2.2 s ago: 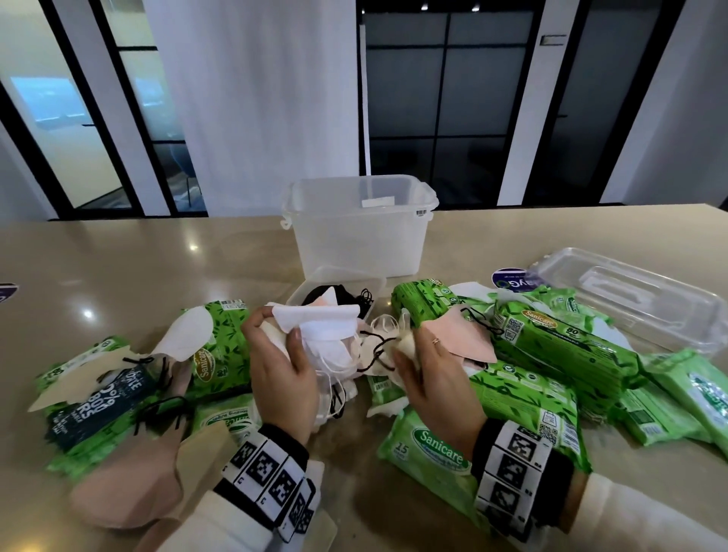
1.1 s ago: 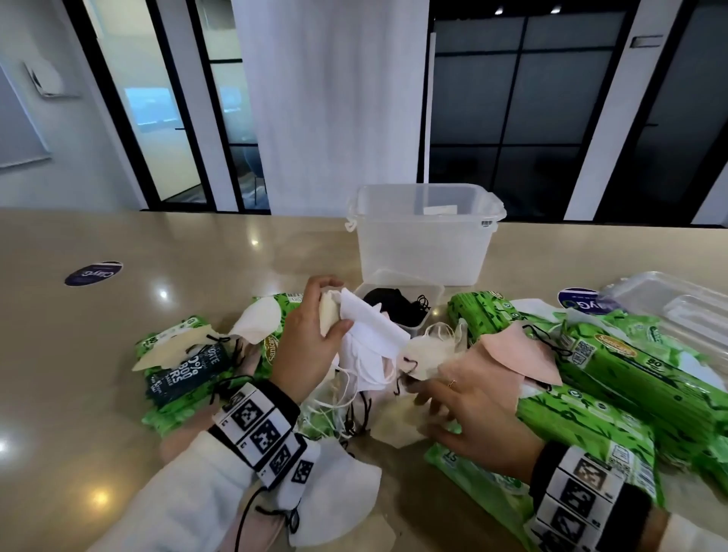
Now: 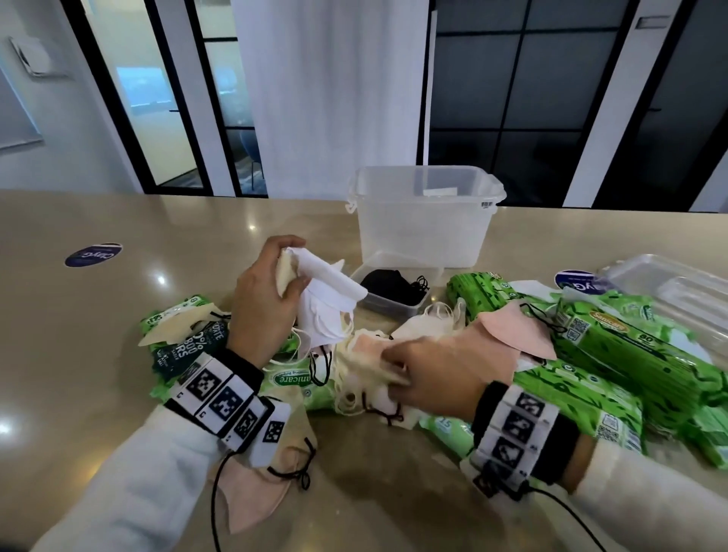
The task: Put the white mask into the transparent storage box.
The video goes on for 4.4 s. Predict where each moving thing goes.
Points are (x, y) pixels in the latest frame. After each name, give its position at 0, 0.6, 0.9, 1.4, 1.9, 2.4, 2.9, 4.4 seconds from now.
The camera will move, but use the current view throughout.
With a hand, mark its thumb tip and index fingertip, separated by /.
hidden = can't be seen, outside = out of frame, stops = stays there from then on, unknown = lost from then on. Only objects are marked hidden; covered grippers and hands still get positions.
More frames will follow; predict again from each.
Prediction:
stack of white masks: (324, 296) (375, 353) (393, 343) (402, 368) (406, 359) (403, 368) (406, 356) (413, 319)
cream mask: (375, 366) (436, 386) stops
white mask: (423, 329) (432, 324) (439, 332) (439, 332) (440, 326) (435, 329) (439, 331) (448, 344)
left hand: (310, 279)/(305, 247) (370, 339)/(387, 312) (388, 314)/(390, 279) (396, 363)/(420, 332) (407, 345)/(411, 322) (402, 333)/(411, 322) (407, 333)/(408, 315) (403, 333)/(409, 335)
right hand: (391, 398)/(398, 391) (476, 328)/(464, 312) (455, 331)/(446, 314) (474, 395)/(440, 354) (426, 376)/(425, 349) (429, 361)/(437, 360) (451, 350)/(447, 331) (470, 344)/(459, 326)

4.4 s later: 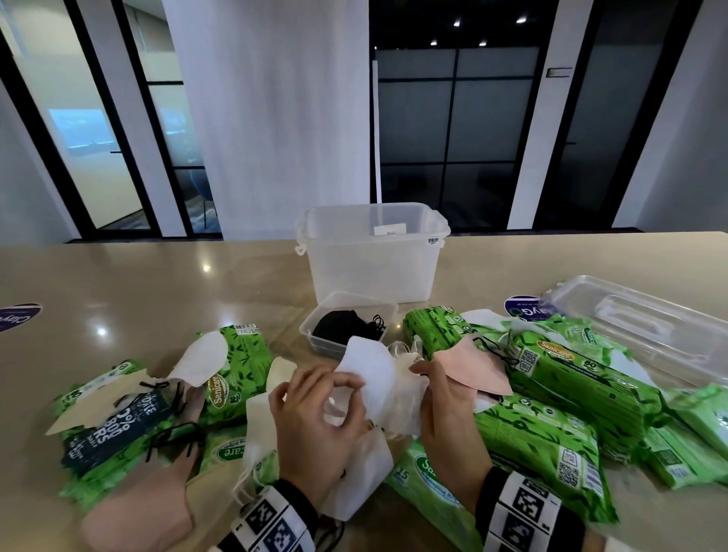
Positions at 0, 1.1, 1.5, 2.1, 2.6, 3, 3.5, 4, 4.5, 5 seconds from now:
stack of white masks: (364, 376) (346, 411) (376, 424) (375, 429) (375, 428) (385, 407) (384, 410) (388, 406) (396, 427) (392, 428)
white mask: (404, 395) (394, 382) (393, 365) (390, 386) (380, 376) (373, 381) (381, 373) (415, 362) (404, 389) (411, 403)
left hand: (354, 393)/(361, 393) (320, 387)/(334, 384) (376, 402)/(378, 395) (373, 402)/(362, 418) (378, 403)/(367, 415) (370, 394)/(379, 400) (381, 398)/(390, 404) (367, 392)/(374, 391) (372, 393)/(374, 391) (370, 391)/(369, 399)
right hand: (425, 395)/(412, 376) (428, 408)/(409, 369) (421, 386)/(413, 348) (426, 375)/(437, 339) (410, 431)/(395, 378) (411, 415)/(376, 362) (411, 422)/(372, 366) (432, 376)/(427, 381) (407, 402)/(405, 405) (408, 417)/(397, 403)

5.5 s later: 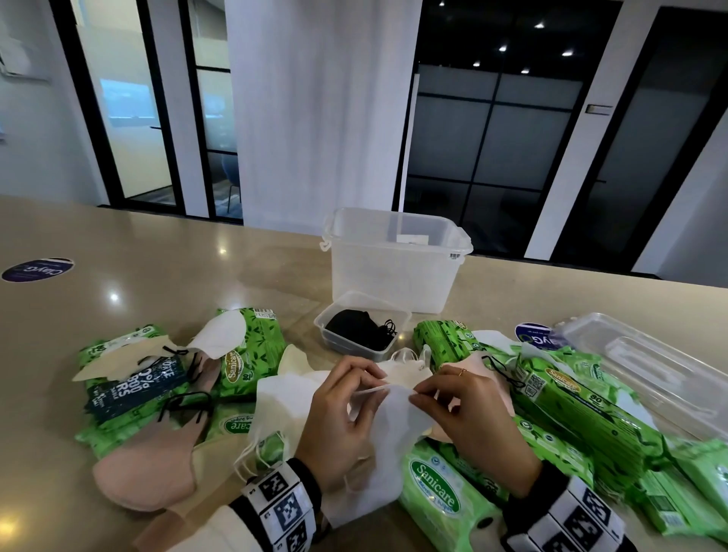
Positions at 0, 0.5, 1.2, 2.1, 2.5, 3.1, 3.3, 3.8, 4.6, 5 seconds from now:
stack of white masks: (396, 421) (391, 408) (387, 383) (386, 386) (393, 425) (394, 413) (394, 411) (383, 406) (234, 340) (261, 388)
white mask: (364, 494) (364, 494) (364, 494) (463, 398) (441, 351) (420, 406) (422, 410) hidden hidden hidden
white mask: (283, 405) (283, 405) (283, 405) (283, 405) (283, 405) (283, 405) (283, 405) (283, 405) (289, 412) (306, 378)
left hand: (384, 389)/(381, 393) (379, 385)/(376, 394) (358, 371)/(356, 369) (363, 372)/(370, 370) (377, 384)/(386, 382) (375, 386)/(374, 379) (380, 383)/(369, 385) (376, 378)/(375, 372) (216, 332)/(221, 343) (245, 363)/(231, 387)
right hand: (412, 398)/(412, 401) (413, 404)/(419, 410) (403, 436)/(423, 436) (469, 362)/(470, 357) (458, 324)/(469, 334) (399, 368)/(402, 379) (401, 366)/(404, 378) (382, 381)/(395, 365) (306, 404)/(311, 380) (317, 366)/(316, 372)

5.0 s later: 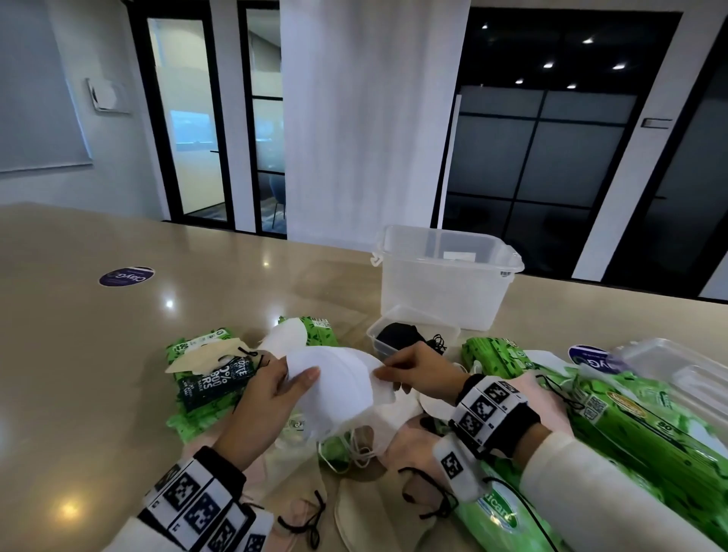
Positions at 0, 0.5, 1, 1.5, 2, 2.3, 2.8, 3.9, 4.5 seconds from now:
stack of white masks: (332, 387) (350, 390) (328, 379) (333, 388) (365, 399) (379, 397) (346, 386) (359, 393) (383, 389)
white mask: (392, 419) (392, 419) (386, 410) (391, 393) (399, 369) (390, 361) hidden hidden hidden
white mask: (437, 406) (437, 406) (437, 406) (437, 406) (437, 406) (437, 402) (438, 395) (436, 339) (388, 355)
left hand: (321, 363)/(304, 385) (343, 370)/(318, 401) (315, 356)/(307, 366) (319, 372)/(312, 354) (346, 382)/(350, 371) (360, 378)/(356, 361) (325, 372)/(323, 358) (328, 372)/(337, 364) (359, 371)/(365, 359)
right hand: (376, 372)/(375, 378) (380, 377)/(367, 377) (390, 393)/(392, 391) (398, 378)/(392, 372) (405, 371)/(401, 368) (401, 372)/(395, 374) (435, 416)/(429, 391) (450, 343)/(457, 345) (400, 360)/(404, 374)

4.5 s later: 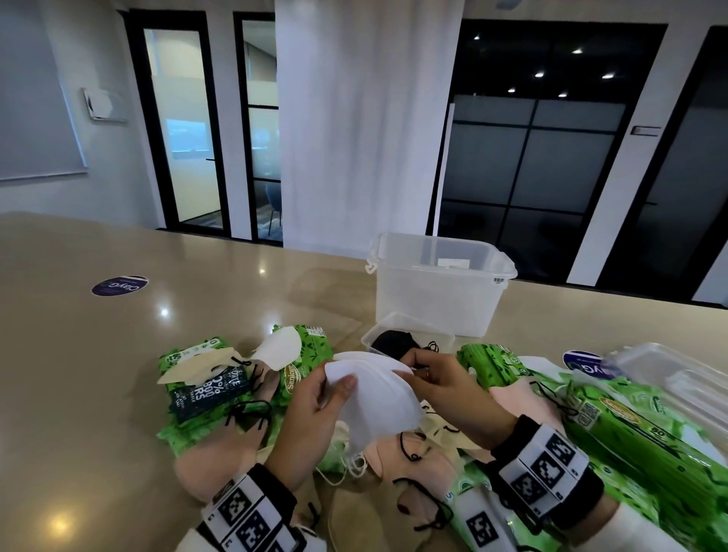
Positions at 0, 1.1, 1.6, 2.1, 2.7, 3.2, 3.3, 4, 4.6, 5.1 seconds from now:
stack of white masks: (375, 398) (404, 318) (399, 344) (398, 349) (403, 351) stops
white mask: (278, 347) (278, 347) (278, 347) (278, 347) (278, 347) (290, 339) (293, 337) (323, 339) (396, 444) (410, 473)
left hand: (352, 379)/(359, 367) (385, 321)/(383, 305) (381, 333)/(382, 328) (378, 349)/(378, 340) (388, 325)/(382, 325) (316, 343)/(301, 309) (304, 359)/(290, 319) (307, 332)/(309, 330) (391, 429)/(389, 430) (426, 462)/(424, 463)
right hand: (393, 368)/(398, 382) (417, 324)/(424, 321) (411, 348)/(418, 336) (411, 380)/(418, 349) (402, 371)/(411, 333) (430, 406)/(424, 366) (436, 413)/(431, 377) (462, 485)/(451, 433) (442, 473)/(432, 419) (430, 465)/(436, 469)

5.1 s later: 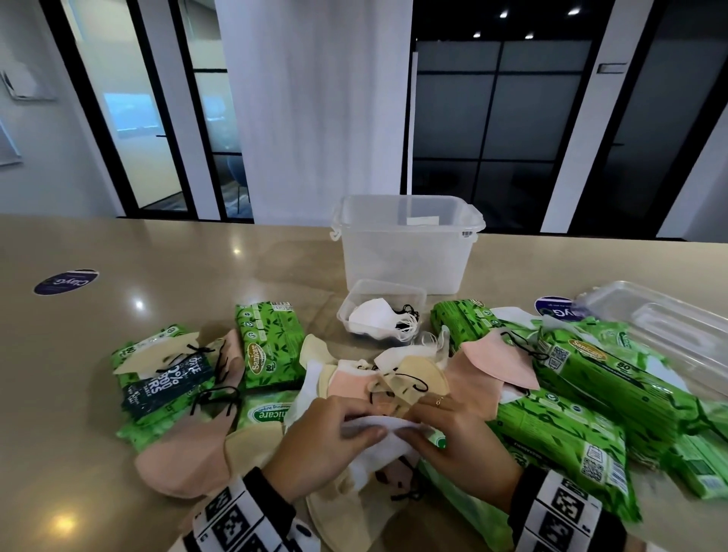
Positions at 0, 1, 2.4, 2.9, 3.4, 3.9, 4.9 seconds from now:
white mask: (379, 442) (373, 457) (390, 412) (392, 414) (400, 398) (402, 435) (391, 452)
white mask with wide loops: (305, 393) (314, 385) (317, 382) (291, 333) (365, 448) (395, 444) (391, 456)
left hand: (394, 428)/(393, 429) (310, 373)/(315, 380) (306, 350)/(304, 351) (259, 304)/(275, 305) (376, 409)/(374, 404) (408, 403)/(401, 403) (392, 417)/(376, 424)
right hand: (398, 430)/(406, 433) (397, 439)/(395, 423) (410, 407)/(416, 416) (412, 406)/(418, 423) (414, 401)/(421, 424) (404, 415)/(416, 430) (390, 438)/(401, 444)

